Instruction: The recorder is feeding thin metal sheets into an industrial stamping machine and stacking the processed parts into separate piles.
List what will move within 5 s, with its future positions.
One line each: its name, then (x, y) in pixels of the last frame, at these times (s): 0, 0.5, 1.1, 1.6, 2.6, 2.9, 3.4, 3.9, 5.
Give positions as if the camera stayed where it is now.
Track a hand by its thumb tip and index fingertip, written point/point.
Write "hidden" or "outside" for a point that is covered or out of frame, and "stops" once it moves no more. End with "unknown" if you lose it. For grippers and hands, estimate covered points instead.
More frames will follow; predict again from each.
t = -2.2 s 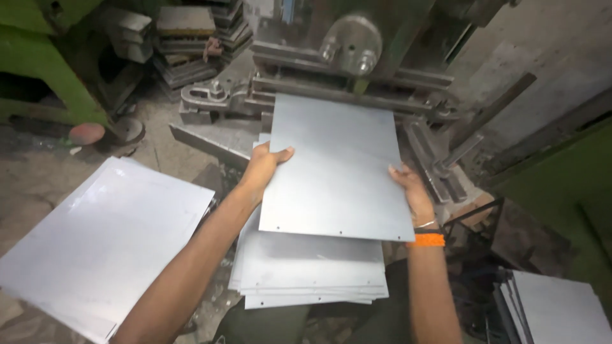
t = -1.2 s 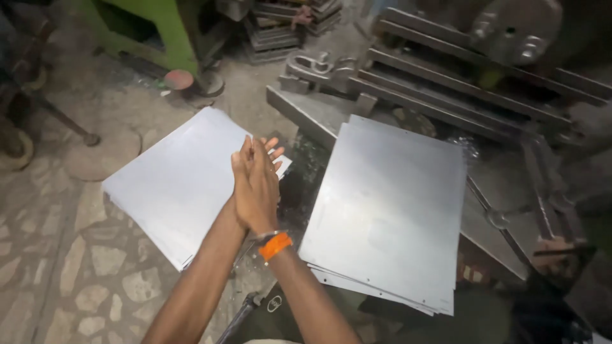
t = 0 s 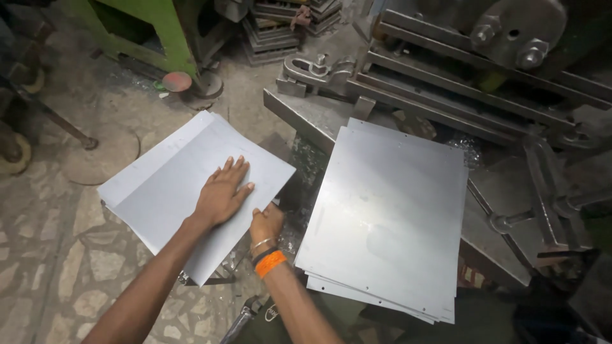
thin metal sheet: (206, 193) (196, 189) (197, 189) (195, 192) (305, 156) (421, 173) (442, 154) (443, 152) (391, 208)
left hand: (252, 187)/(247, 165) (286, 184)/(281, 163) (290, 176)/(286, 166) (293, 177)/(292, 157) (245, 146)/(242, 134) (360, 161)/(359, 143) (396, 138)/(389, 126) (401, 136)/(395, 122) (337, 137)/(368, 153)
right hand: (254, 210)/(260, 202) (250, 224)/(253, 227) (249, 224)/(250, 228) (249, 230)/(254, 228) (359, 160)/(369, 148) (478, 194)/(480, 181) (510, 184)/(507, 178) (509, 182)/(503, 178) (452, 185)/(458, 156)

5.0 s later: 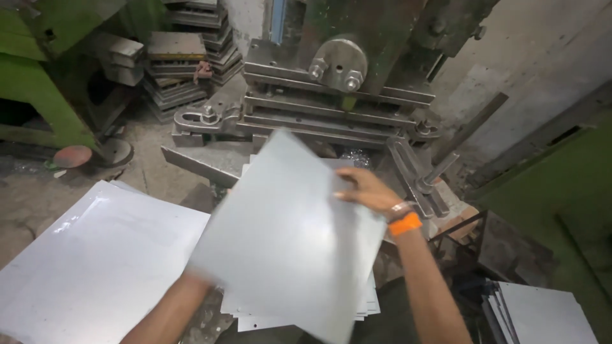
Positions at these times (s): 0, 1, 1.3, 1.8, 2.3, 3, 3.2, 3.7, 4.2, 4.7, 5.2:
thin metal sheet: (292, 234) (324, 172) (325, 171) (325, 174) (326, 178) (305, 229) stops
thin metal sheet: (100, 263) (100, 263) (100, 263) (100, 263) (100, 263) (100, 263) (100, 263) (124, 293) (94, 271) (93, 273) (91, 276)
left hand: (227, 186)/(264, 191) (283, 163)/(275, 155) (287, 164)/(281, 157) (285, 164)/(280, 157) (287, 163)/(282, 154) (236, 195)/(209, 180) (174, 171)/(148, 161) (180, 263)/(160, 242) (170, 247)/(154, 223) (204, 230)/(197, 226) (201, 236)/(196, 227)
right hand: (337, 199)/(337, 173) (382, 185)/(380, 177) (383, 199)/(378, 184) (382, 192)/(378, 181) (382, 186)/(378, 179) (311, 218)/(327, 194) (192, 246)/(201, 224) (178, 295)/(193, 284) (170, 286)/(177, 288) (171, 288)/(177, 290) (164, 292)/(173, 293)

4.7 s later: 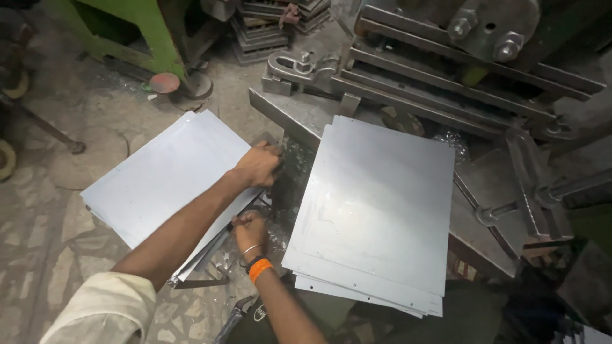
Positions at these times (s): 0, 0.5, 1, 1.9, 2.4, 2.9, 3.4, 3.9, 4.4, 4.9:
thin metal sheet: (177, 183) (175, 186) (185, 187) (183, 180) (180, 181) (192, 216) (299, 171) (416, 151) (413, 142) (414, 145)
left hand: (277, 173)/(271, 167) (273, 178)/(269, 167) (231, 137)/(212, 116) (202, 99)/(188, 97) (195, 96)/(181, 91) (206, 176)/(183, 159) (243, 165)/(245, 148) (369, 131)/(364, 120) (374, 123)/(368, 111) (376, 121)/(370, 110)
right hand: (236, 217)/(240, 221) (232, 219)/(238, 222) (221, 215)/(240, 188) (208, 192)/(224, 169) (210, 199)/(224, 172) (228, 237)/(255, 222) (374, 182)/(382, 167) (480, 184)/(480, 166) (476, 173)/(475, 166) (476, 172)/(477, 165)

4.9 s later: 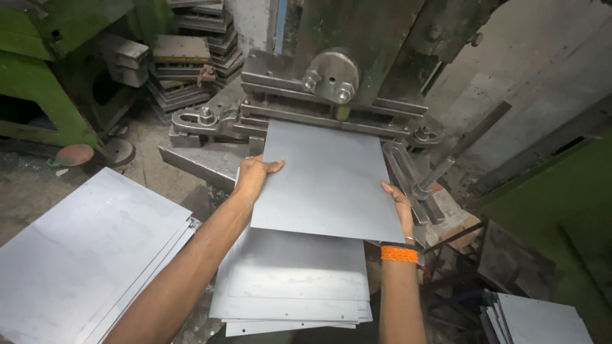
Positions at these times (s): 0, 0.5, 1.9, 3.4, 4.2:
thin metal sheet: (326, 179) (325, 183) (322, 178) (328, 189) (302, 302)
left hand: (281, 167)/(277, 157) (280, 167)/(278, 161) (275, 164)/(271, 158) (282, 168)/(277, 159) (99, 182)/(50, 167)
right hand: (388, 188)/(387, 182) (388, 198)/(383, 190) (387, 188)/(385, 180) (392, 192)/(390, 186) (165, 291)/(193, 253)

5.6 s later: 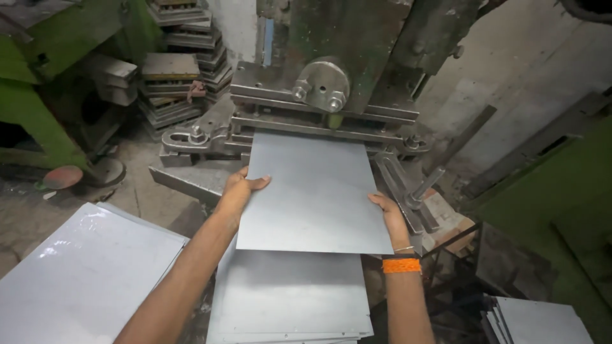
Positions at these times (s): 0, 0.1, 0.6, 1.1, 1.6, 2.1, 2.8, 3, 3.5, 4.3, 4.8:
thin metal sheet: (313, 189) (312, 188) (314, 191) (314, 196) (286, 238) (294, 244) (311, 197) (313, 195) (310, 197) (314, 221) (300, 252)
left hand: (266, 182)/(260, 169) (265, 182)/(260, 169) (269, 184)/(265, 171) (270, 184)/(264, 171) (225, 228)/(248, 230) (245, 244)/(248, 243) (269, 187)/(259, 184) (269, 188)/(261, 181) (268, 185)/(261, 179) (277, 213)/(253, 197) (251, 234)/(222, 208)
right hand: (370, 200)/(366, 190) (373, 196)/(369, 191) (373, 213)/(371, 196) (376, 206)/(369, 198) (343, 222)/(341, 193) (339, 216)/(373, 195) (376, 213)/(377, 202) (382, 211)/(381, 207) (380, 207)/(378, 203) (370, 233)/(376, 223) (331, 251)/(344, 224)

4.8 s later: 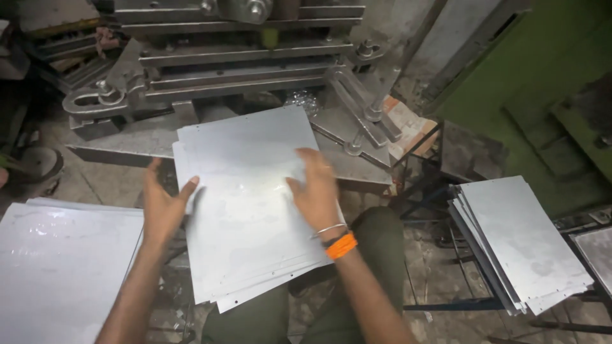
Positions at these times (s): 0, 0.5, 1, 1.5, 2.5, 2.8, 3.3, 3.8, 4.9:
thin metal sheet: (62, 277) (62, 277) (42, 293) (53, 291) (47, 294) (48, 293) (52, 315) (136, 247) (267, 120)
left hand: (197, 182)/(157, 162) outside (74, 275)/(34, 277) (89, 272)/(47, 278) (152, 209)/(146, 203) (152, 201)/(147, 198) (52, 339)/outside (39, 278)/(62, 269) (215, 121)/(204, 110)
right hand: (288, 181)/(295, 149) (120, 303)/(136, 267) (140, 297)/(165, 276) (147, 288)/(158, 282) (136, 303)/(150, 305) (135, 309)/(156, 293) (120, 327)/(131, 294) (214, 224)/(232, 190) (333, 131)/(330, 116)

